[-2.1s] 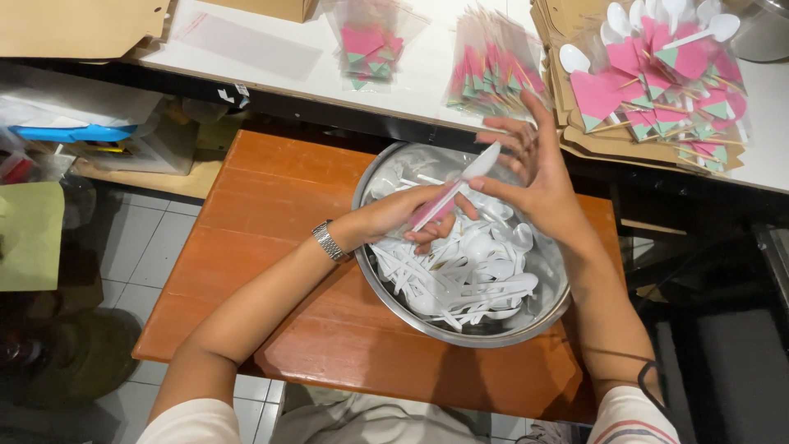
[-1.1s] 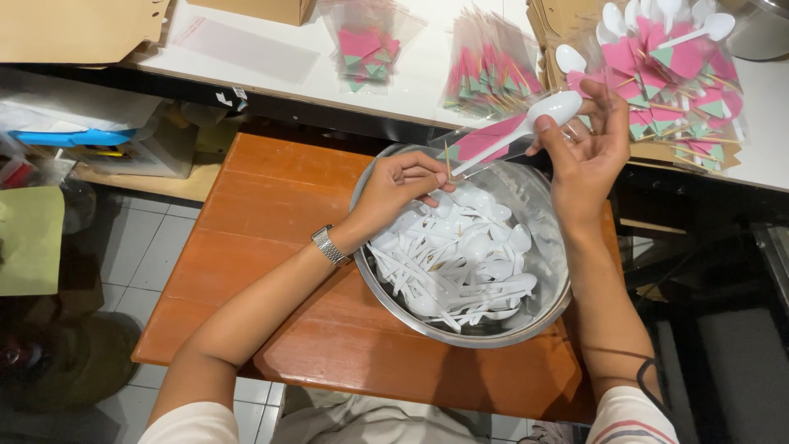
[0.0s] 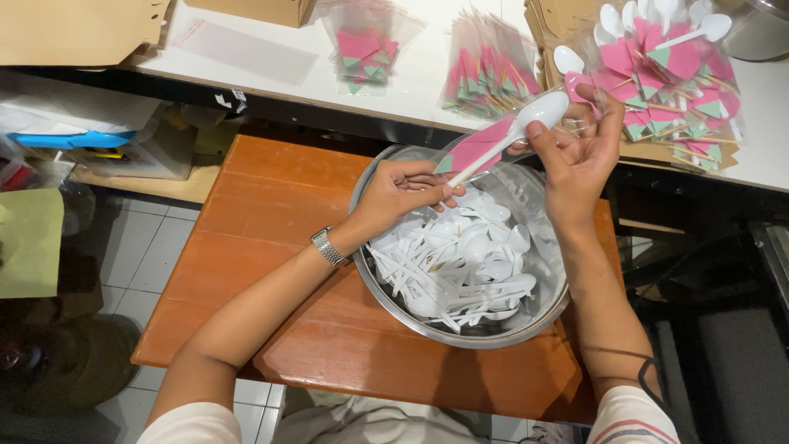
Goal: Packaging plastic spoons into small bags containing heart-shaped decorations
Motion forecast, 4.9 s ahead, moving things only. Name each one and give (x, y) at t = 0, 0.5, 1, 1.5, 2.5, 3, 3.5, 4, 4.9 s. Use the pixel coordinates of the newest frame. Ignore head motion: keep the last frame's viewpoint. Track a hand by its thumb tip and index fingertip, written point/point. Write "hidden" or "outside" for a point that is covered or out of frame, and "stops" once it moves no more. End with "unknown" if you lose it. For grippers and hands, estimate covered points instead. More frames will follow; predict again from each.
clear bag with pink heart and spoon: (496, 141) (495, 145) (485, 170) (468, 156) (467, 156) (515, 76) (714, 42) (705, 36) (705, 36)
left hand: (451, 194)/(455, 177) (451, 191)/(448, 191) (449, 197)/(450, 155) (444, 184)/(440, 164) (454, 184)/(453, 166) (450, 177)/(444, 153) (445, 175)/(445, 156) (448, 177)/(448, 159) (436, 169)/(443, 160)
right hand: (536, 118)/(589, 84) (537, 124)/(576, 85) (533, 147)/(532, 120) (487, 162)/(484, 125) (483, 167)/(481, 136) (522, 132)/(530, 106) (712, 62)/(699, 57) (646, 65)/(646, 44) (481, 193)/(474, 168)

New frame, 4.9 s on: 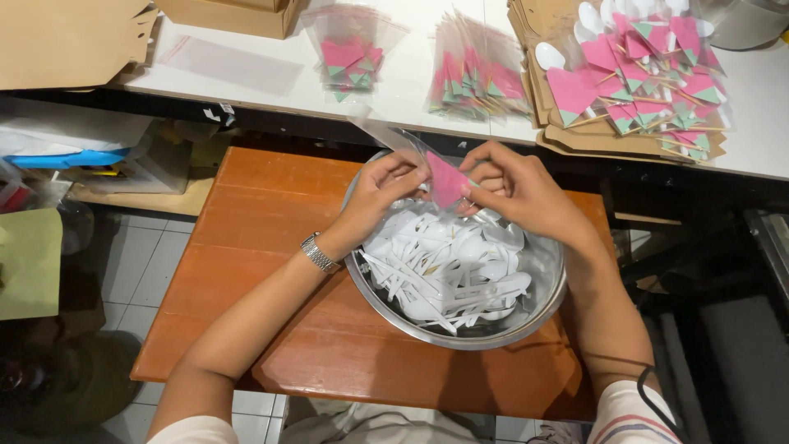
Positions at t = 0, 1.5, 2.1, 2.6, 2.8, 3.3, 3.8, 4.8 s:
clear bag with pink heart: (432, 170) (413, 219) (419, 227) (425, 232) (406, 228) (434, 184) (471, 196) (436, 165)
white plastic spoon: hidden (531, 136) (457, 179) (430, 212) (418, 206) (447, 184) (476, 186) (433, 153)
left hand: (423, 172)/(430, 163) (443, 196)/(447, 188) (446, 204)/(459, 194) (441, 196)/(448, 182) (431, 181)/(439, 164) (411, 156)/(452, 200) (441, 220)/(454, 213) (432, 187)/(433, 165)
right hand: (468, 194)/(460, 170) (565, 117)/(561, 113) (475, 153)/(495, 136) (445, 187)/(441, 155) (438, 214)/(428, 161) (484, 148)/(495, 112) (513, 119)/(539, 86) (456, 177)/(441, 176)

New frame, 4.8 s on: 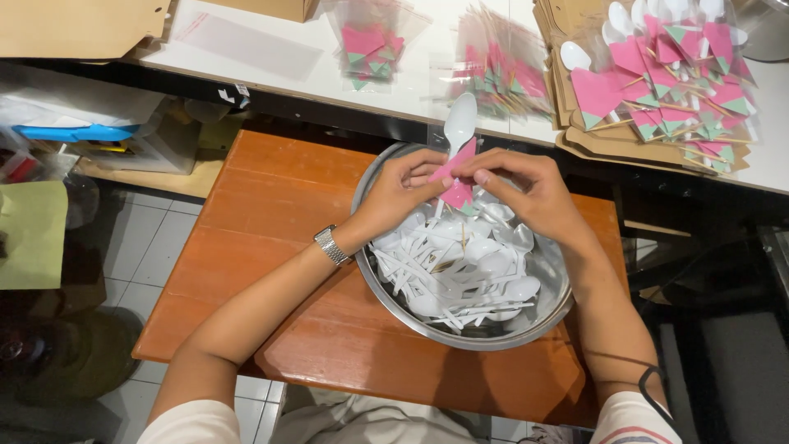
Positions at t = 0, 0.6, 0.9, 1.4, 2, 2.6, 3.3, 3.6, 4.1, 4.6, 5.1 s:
clear bag with pink heart: (457, 160) (458, 185) (462, 172) (452, 174) (427, 181) (449, 145) (710, 23) stops
white plastic spoon: (454, 148) (455, 192) (463, 159) (443, 156) (429, 169) (435, 148) (703, 6) hidden hidden hidden hidden
clear bag with pink heart: hidden hidden hidden hidden hidden hidden hidden hidden (526, 89) (441, 192) (433, 203)
left hand: (450, 182)/(452, 160) (451, 189)/(453, 175) (454, 187)/(453, 166) (450, 160)/(459, 154) (427, 164)/(450, 142) (445, 171)/(439, 152) (452, 177)/(452, 172) (450, 182)/(453, 172) (453, 172)/(467, 172) (454, 167)/(462, 180) (445, 167)/(465, 163)
right hand: (476, 174)/(461, 172) (470, 193)/(468, 186) (470, 184)/(468, 172) (463, 191)/(456, 175) (475, 178)/(469, 172) (480, 178)/(482, 127) (712, 30)/(718, 36) (550, 111)/(551, 83) (531, 122)/(524, 104) (495, 212)/(499, 214) (495, 224)/(483, 215)

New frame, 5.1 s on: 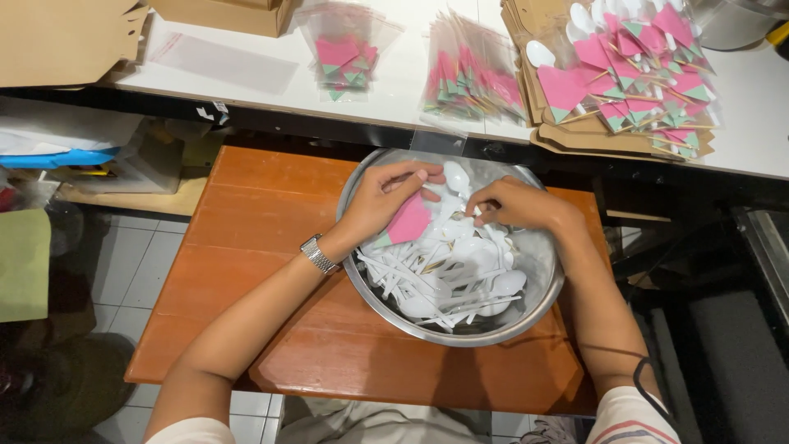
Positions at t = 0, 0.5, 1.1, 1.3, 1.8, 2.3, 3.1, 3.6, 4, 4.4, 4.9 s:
clear bag with pink heart: (414, 207) (405, 202) (408, 212) (401, 225) (409, 221) (392, 227) (461, 208) (441, 183) (432, 174) (468, 183) (457, 164)
white plastic spoon: (466, 195) (522, 140) (498, 151) (491, 148) (451, 183) (408, 206) (463, 201) (438, 176) (426, 162) (482, 177) (473, 153)
left hand: (423, 172)/(442, 166) (423, 168)/(433, 164) (438, 190)/(436, 174) (438, 194)/(442, 184) (438, 197)/(446, 188) (421, 175)/(437, 165) (443, 235)/(453, 216) (440, 215)/(440, 185) (432, 198)/(428, 171) (435, 200)/(442, 200) (429, 198)/(425, 171)
right hand: (478, 223)/(466, 216) (510, 177)/(518, 105) (471, 165)/(517, 114) (467, 163)/(539, 93) (462, 161)/(477, 140) (436, 202)/(432, 159) (498, 136)/(524, 113) (456, 179)/(474, 124) (452, 203)/(449, 181) (455, 192)/(456, 175) (483, 152)/(476, 141)

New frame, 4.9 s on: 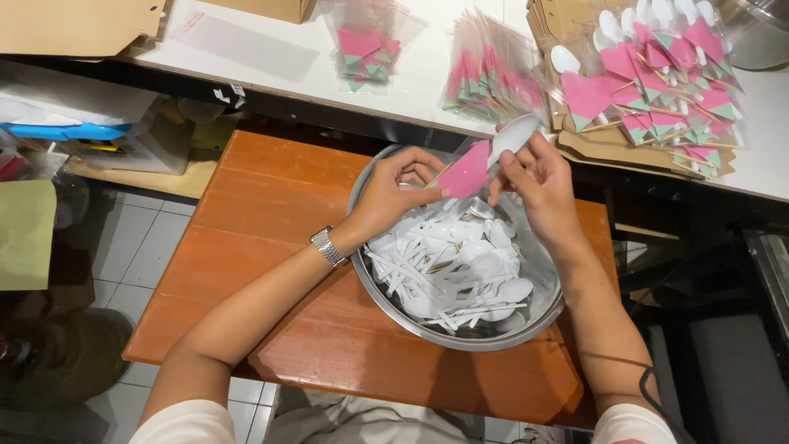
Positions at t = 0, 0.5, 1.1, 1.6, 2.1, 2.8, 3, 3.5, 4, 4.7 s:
clear bag with pink heart: (478, 163) (485, 170) (451, 173) (434, 168) (444, 158) (690, 35) stops
white plastic spoon: (496, 153) (503, 159) (451, 175) (427, 169) (431, 160) (689, 15) (685, 8) hidden hidden hidden
clear bag with pink heart: hidden hidden hidden hidden hidden hidden hidden (531, 91) (425, 233) (423, 219)
left hand: (446, 196)/(443, 168) (452, 207)/(449, 174) (459, 190)/(461, 175) (441, 168)/(443, 161) (427, 145)/(438, 156) (442, 172)/(449, 171) (443, 173)/(448, 173) (445, 170)/(461, 175) (439, 179)/(461, 177) (451, 186)/(453, 189)
right hand: (505, 152)/(498, 141) (531, 143)/(518, 139) (526, 157)/(467, 160) (469, 194)/(472, 163) (478, 182)/(483, 165) (671, 53)/(684, 55) (649, 55)/(653, 49) (549, 119)/(547, 105) (496, 222)/(488, 210) (556, 176)/(552, 170)

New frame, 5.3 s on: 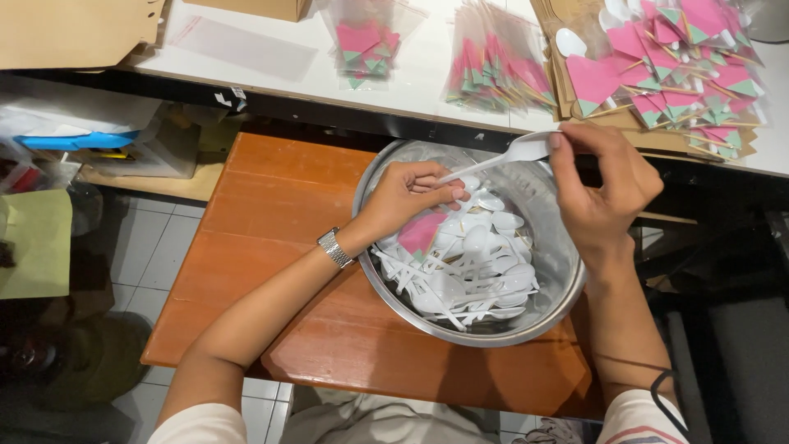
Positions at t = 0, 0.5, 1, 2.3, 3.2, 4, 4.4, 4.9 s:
clear bag with pink heart: (427, 222) (429, 228) (431, 226) (443, 157) (449, 145) (430, 148) (588, 36) (716, 20)
white plastic spoon: (503, 158) (461, 188) (436, 204) (448, 136) (444, 133) (417, 148) (570, 25) (708, 10)
left hand: (459, 193)/(458, 197) (463, 202)/(467, 190) (451, 172)/(453, 157) (446, 181)/(447, 156) (454, 170)/(448, 150) (434, 161)/(421, 140) (433, 156)/(434, 128) (439, 157)/(438, 136)
right hand: (561, 129)/(567, 129) (479, 163)/(482, 158) (463, 197)/(461, 157) (465, 183)/(456, 180) (463, 197)/(470, 156) (460, 201)/(451, 169) (580, 102)/(595, 69) (689, 63)/(700, 55)

